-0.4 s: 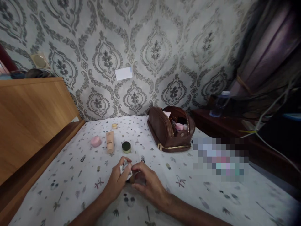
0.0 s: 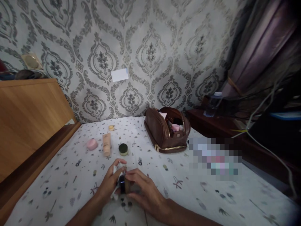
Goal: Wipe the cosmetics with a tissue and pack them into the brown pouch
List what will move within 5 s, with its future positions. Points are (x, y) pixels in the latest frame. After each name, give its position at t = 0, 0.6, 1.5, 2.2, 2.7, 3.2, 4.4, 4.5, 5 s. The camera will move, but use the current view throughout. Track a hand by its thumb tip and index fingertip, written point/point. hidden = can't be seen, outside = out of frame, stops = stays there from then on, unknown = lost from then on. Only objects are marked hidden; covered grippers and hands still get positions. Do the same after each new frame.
white tissue: (117, 182) (125, 180) (141, 176) (132, 173) (131, 174) (127, 169) (123, 170) (123, 170) (126, 171)
amber jar with black lid: (124, 185) (131, 171) (143, 172) (137, 166) (137, 171) (134, 168) (132, 174) (132, 174) (133, 168)
right hand: (128, 197)/(123, 178) (129, 181)/(131, 166) (137, 175)/(134, 170) (133, 180)/(135, 165) (133, 180)/(132, 168) (132, 177)/(132, 160) (131, 185)/(129, 165) (131, 185)/(129, 166) (134, 175)/(134, 163)

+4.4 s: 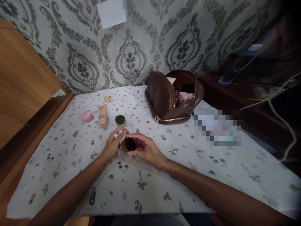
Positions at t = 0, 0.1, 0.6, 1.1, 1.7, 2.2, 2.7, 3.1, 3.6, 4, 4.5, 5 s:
white tissue: (119, 141) (120, 141) (123, 142) (128, 146) (128, 150) (123, 144) (165, 131) hidden hidden hidden hidden hidden
amber jar with black lid: (129, 144) (129, 144) (130, 139) (133, 138) (131, 141) (131, 142) (185, 119) (212, 68) (186, 87) (178, 93) (179, 93) (173, 99)
left hand: (127, 129)/(126, 134) (128, 129)/(127, 134) (134, 138)/(130, 134) (135, 145)/(135, 131) (134, 143)/(134, 137) (127, 128)/(129, 137) (170, 120)/(177, 112) (166, 108)/(181, 102) (158, 111)/(183, 107) (158, 111)/(176, 105) stops
right hand: (127, 155)/(126, 137) (127, 155)/(126, 138) (130, 147)/(131, 135) (130, 142)/(135, 138) (131, 142)/(135, 143) (131, 150)/(130, 139) (195, 124)/(188, 110) (214, 71)/(210, 65) (185, 92)/(181, 83) (179, 98)/(176, 92) (182, 98)/(176, 93) (178, 102)/(173, 100)

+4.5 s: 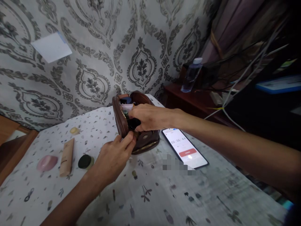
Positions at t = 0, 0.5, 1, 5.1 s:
right hand: (137, 130)/(132, 123) (138, 132)/(135, 127) (135, 125)/(139, 128) outside/(86, 225)

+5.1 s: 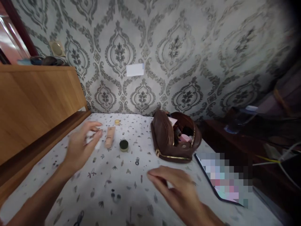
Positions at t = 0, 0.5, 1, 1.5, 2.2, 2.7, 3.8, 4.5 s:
white tissue: hidden hidden (121, 131) (129, 151) (119, 149) (122, 150) (116, 147) (121, 147)
small yellow jar: (118, 122) (121, 128) (122, 130) stops
right hand: (153, 170)/(148, 169) (127, 151)/(127, 140) (123, 150)/(124, 139) (122, 152)/(122, 147) (121, 152)/(124, 144) (122, 153)/(124, 143) (126, 150)/(123, 144) (127, 145)/(127, 140)

